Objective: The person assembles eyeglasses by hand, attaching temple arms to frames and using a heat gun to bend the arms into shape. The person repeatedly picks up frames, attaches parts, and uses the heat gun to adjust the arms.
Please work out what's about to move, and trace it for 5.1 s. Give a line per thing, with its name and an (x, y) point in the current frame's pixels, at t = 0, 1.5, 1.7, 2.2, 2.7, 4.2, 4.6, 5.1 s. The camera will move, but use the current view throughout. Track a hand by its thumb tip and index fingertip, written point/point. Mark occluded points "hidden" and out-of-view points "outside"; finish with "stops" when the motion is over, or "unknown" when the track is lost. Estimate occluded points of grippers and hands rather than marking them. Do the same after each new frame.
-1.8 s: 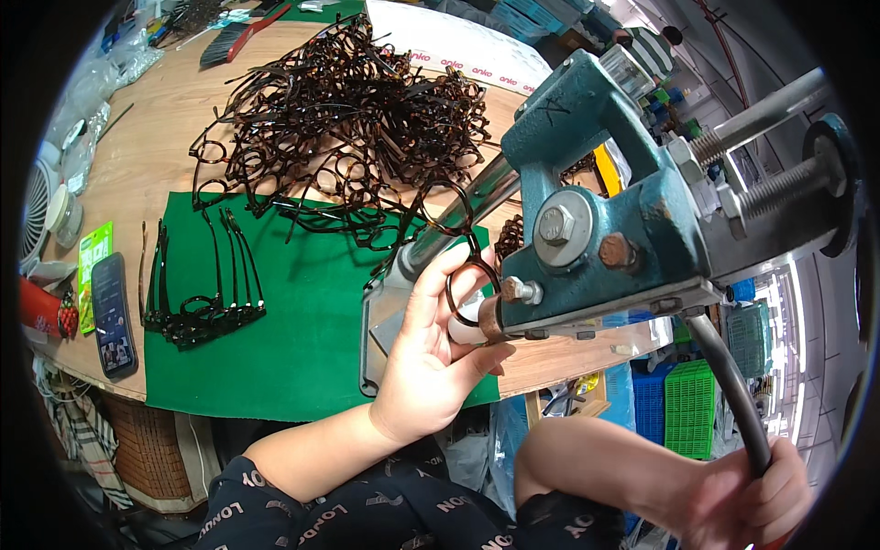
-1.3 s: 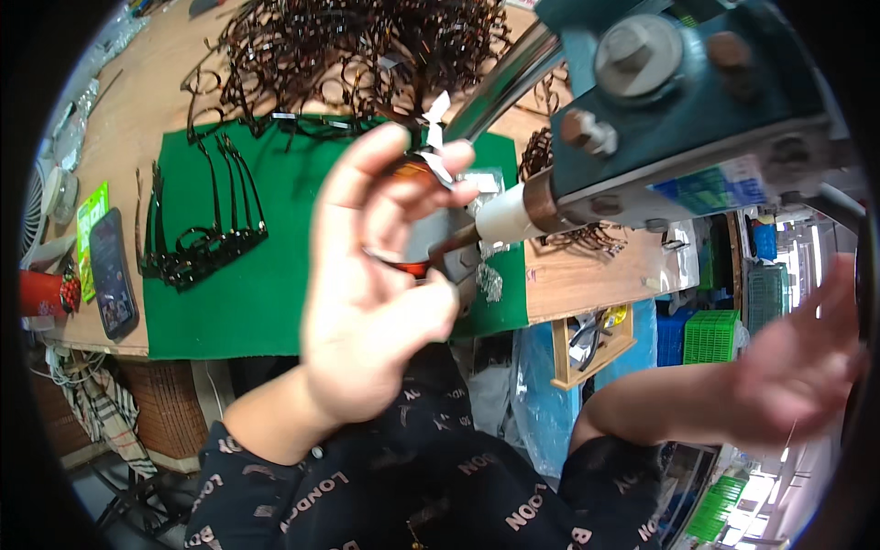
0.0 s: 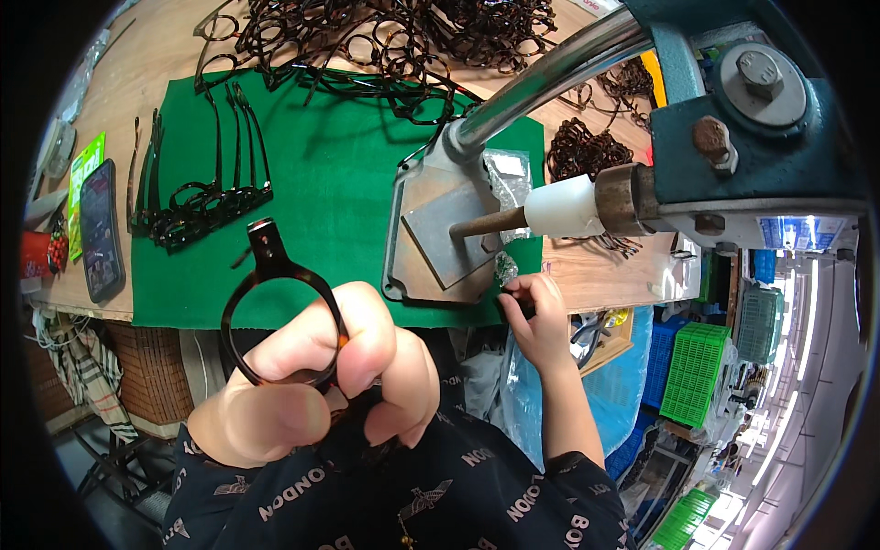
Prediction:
tortoiseshell eyeglass frame: (323, 385) (428, 403) (428, 404) (426, 412) (498, 321) (585, 307) (585, 302) (457, 375)
left hand: (282, 415)/(350, 382) (465, 417)/(467, 408) (463, 416)/(463, 413) (464, 425)/(464, 421) (552, 315)/(549, 343) (623, 260)/(629, 314) (630, 277)/(623, 303) (493, 382)/(481, 390)
right hand: (505, 299)/(513, 292) (463, 333)/(471, 327) (464, 333)/(471, 330) (470, 350)/(474, 330) (561, 314)/(570, 292) unknown

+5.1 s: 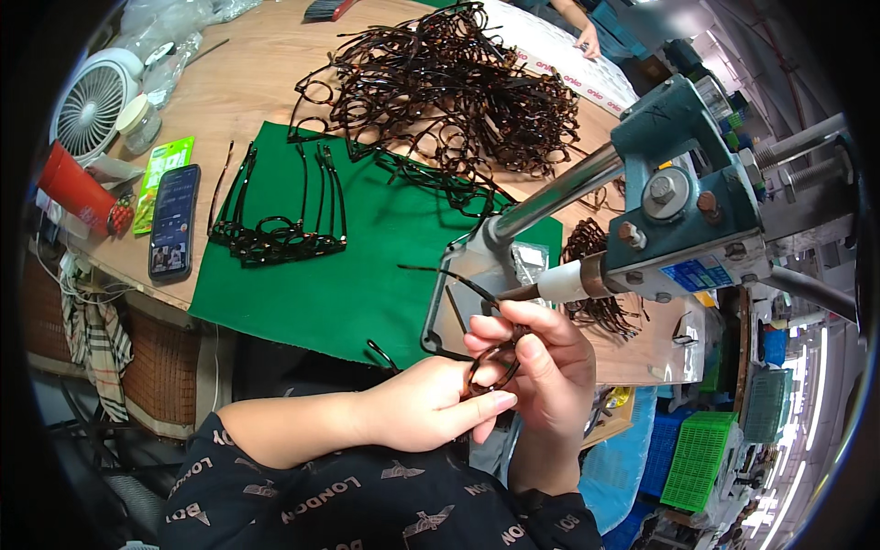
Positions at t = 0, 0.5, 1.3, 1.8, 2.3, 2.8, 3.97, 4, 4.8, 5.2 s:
tortoiseshell eyeglass frame: (481, 392) (391, 343) (261, 247) hidden hidden hidden hidden hidden hidden hidden
stack of nested eyeglass frames: (275, 234) (275, 234) (287, 236) (620, 472) (607, 306) (609, 309) hidden hidden hidden hidden
smartphone: (173, 221) (173, 221) (173, 221) (173, 221) (173, 221) (173, 221) (174, 218) (176, 218) (319, 264) (315, 270)
tortoiseshell eyeglass frame: hidden hidden hidden hidden hidden (433, 127) (491, 372) (493, 372) (504, 366) (508, 379)
left hand: (506, 403)/(495, 414) (420, 354)/(408, 344) (304, 281)/(295, 233) (389, 370)/(390, 331) (395, 302)/(396, 275) (442, 135)/(440, 103) (190, 254)/(139, 219) (192, 254)/(140, 218) (346, 333)/(273, 255) (335, 263)/(302, 186)
right hand: (526, 345)/(508, 305) (481, 352)/(476, 307) (401, 375)/(400, 318) (634, 479)/(615, 430) (626, 292)/(637, 286) (592, 356)/(612, 335) (491, 391)/(464, 400) (491, 390)/(464, 400) (494, 383)/(465, 397) (498, 393)/(473, 408)

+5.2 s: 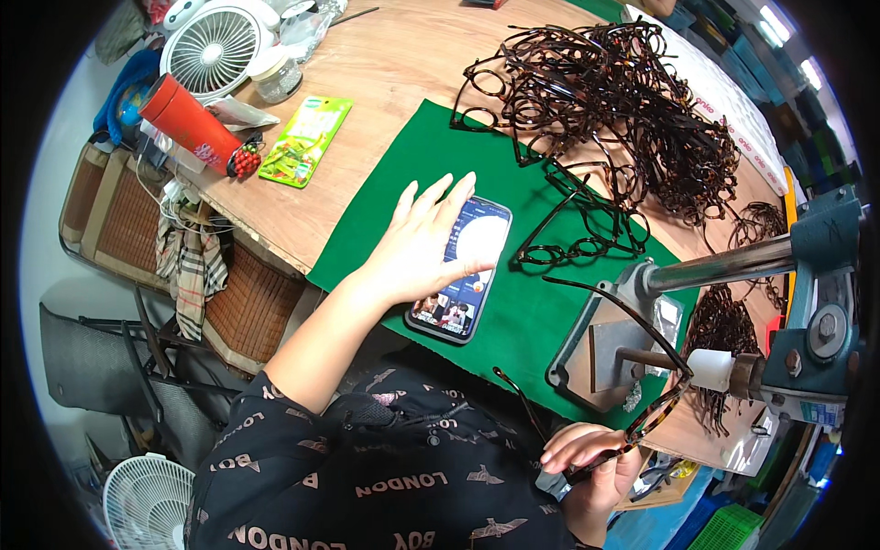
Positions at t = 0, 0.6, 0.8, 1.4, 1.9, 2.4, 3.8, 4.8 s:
tortoiseshell eyeglass frame: (626, 444) (626, 436) (624, 438) (621, 436) (584, 483) (617, 378) (633, 362) (643, 356)
left hand: (485, 269)/(466, 180) (407, 356)/(406, 307) (415, 356)/(411, 310) (463, 338)/(457, 272) (516, 507)/(625, 426) (583, 429)/(613, 383) (567, 466)/(629, 349) (595, 443)/(645, 348)
right hand: (614, 457)/(582, 459) (610, 448)/(574, 453) (611, 446)/(574, 451) (606, 445)/(570, 448) (588, 493)/(549, 486) (622, 428)/(627, 423) (622, 421)/(628, 419) (601, 436)/(613, 431)

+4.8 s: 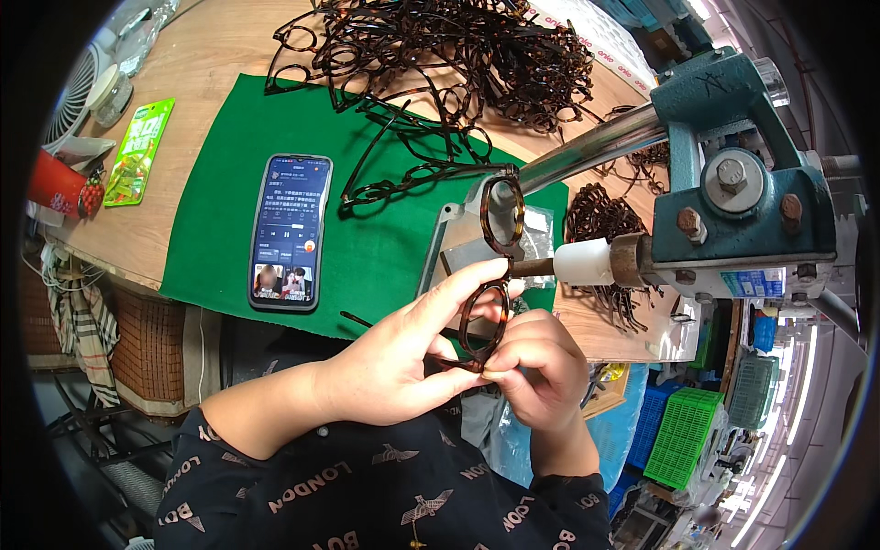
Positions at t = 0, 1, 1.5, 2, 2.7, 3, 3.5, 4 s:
tortoiseshell eyeglass frame: (500, 268) (590, 190) (590, 188) (538, 161) (456, 360) (429, 414) (446, 421) (447, 419)
left hand: (479, 378)/(499, 259) (589, 314)/(593, 185) (602, 300)/(583, 171) (553, 288)/(513, 139) (479, 412)/(505, 378) (486, 426)/(483, 436) (475, 429)/(485, 428) (475, 434)/(489, 434)
right hand: (483, 368)/(494, 360) (707, 363)/(714, 353) unknown

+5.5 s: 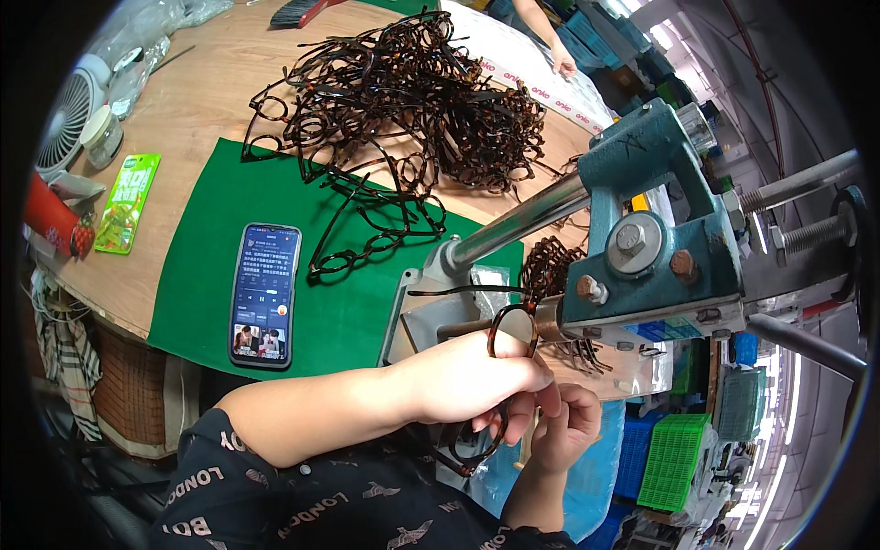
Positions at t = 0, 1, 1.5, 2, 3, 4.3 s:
smartphone: (265, 296) (265, 296) (265, 296) (265, 296) (238, 277) (173, 267)
tortoiseshell eyeglass frame: (498, 382) (522, 388) (517, 387) (519, 392) (211, 281) (246, 292)
metal press lever: (808, 345) (808, 345) (800, 354) (788, 364) hidden hidden
left hand: (546, 375)/(547, 415) (577, 352)/(564, 410) (564, 343)/(568, 386) (567, 337)/(560, 390) (262, 288)/(217, 217) (306, 284)/(299, 254)
right hand: (555, 399)/(557, 395) (633, 385)/(634, 383) unknown

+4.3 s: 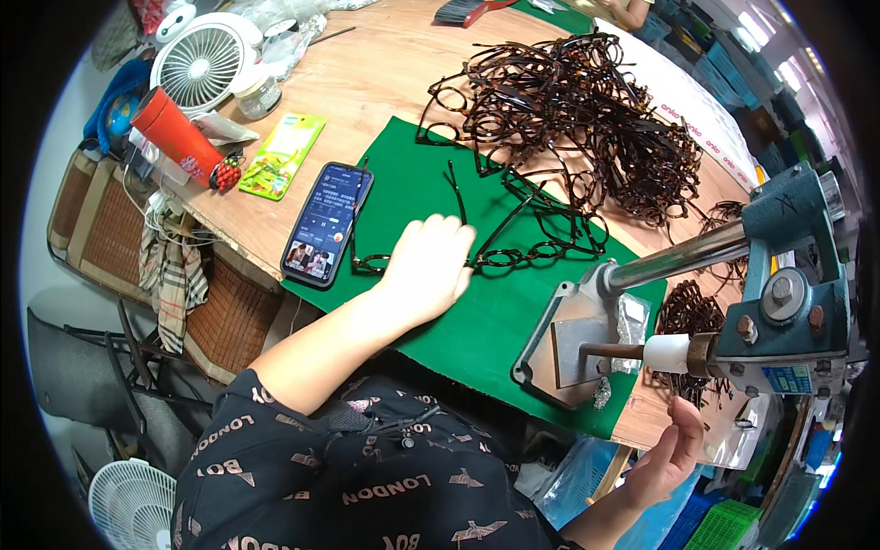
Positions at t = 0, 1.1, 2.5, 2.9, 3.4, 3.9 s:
tortoiseshell eyeglass frame: (525, 254) (568, 353) (571, 317) (578, 327) stops
left hand: (464, 272)/(465, 242) (571, 387)/(588, 361) (540, 429)/(562, 302) (536, 435)/(569, 314) (530, 435)/(572, 315) (527, 428)/(573, 316)
right hand: (674, 429)/(680, 407) (506, 389)/(525, 352) (595, 419)/(600, 417) stops

